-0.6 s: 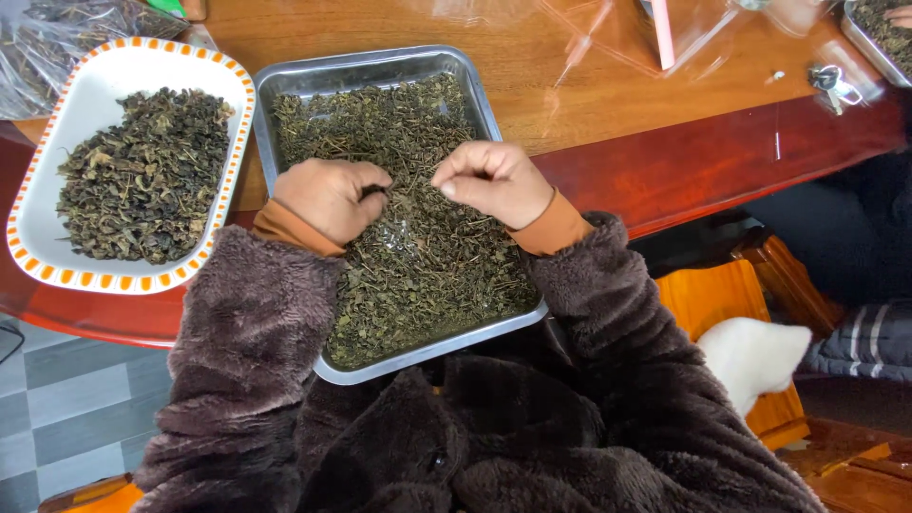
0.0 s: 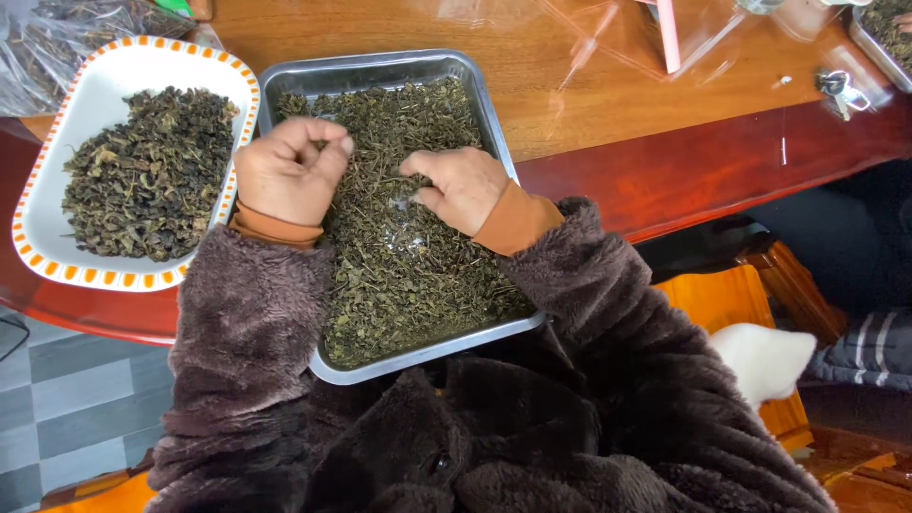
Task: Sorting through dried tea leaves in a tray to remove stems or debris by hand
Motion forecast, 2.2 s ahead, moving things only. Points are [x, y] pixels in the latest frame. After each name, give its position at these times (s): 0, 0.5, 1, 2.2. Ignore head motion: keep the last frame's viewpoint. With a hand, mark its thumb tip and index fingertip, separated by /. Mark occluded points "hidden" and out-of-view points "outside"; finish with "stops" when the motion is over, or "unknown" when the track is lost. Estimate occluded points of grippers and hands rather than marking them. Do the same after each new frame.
left hand: [339, 138]/[346, 134] [328, 128]/[322, 118] [317, 151]/[312, 140] [351, 169]/[351, 157]
right hand: [419, 190]/[406, 175] [399, 207]/[384, 193] [460, 181]/[453, 171] [435, 163]/[420, 153]

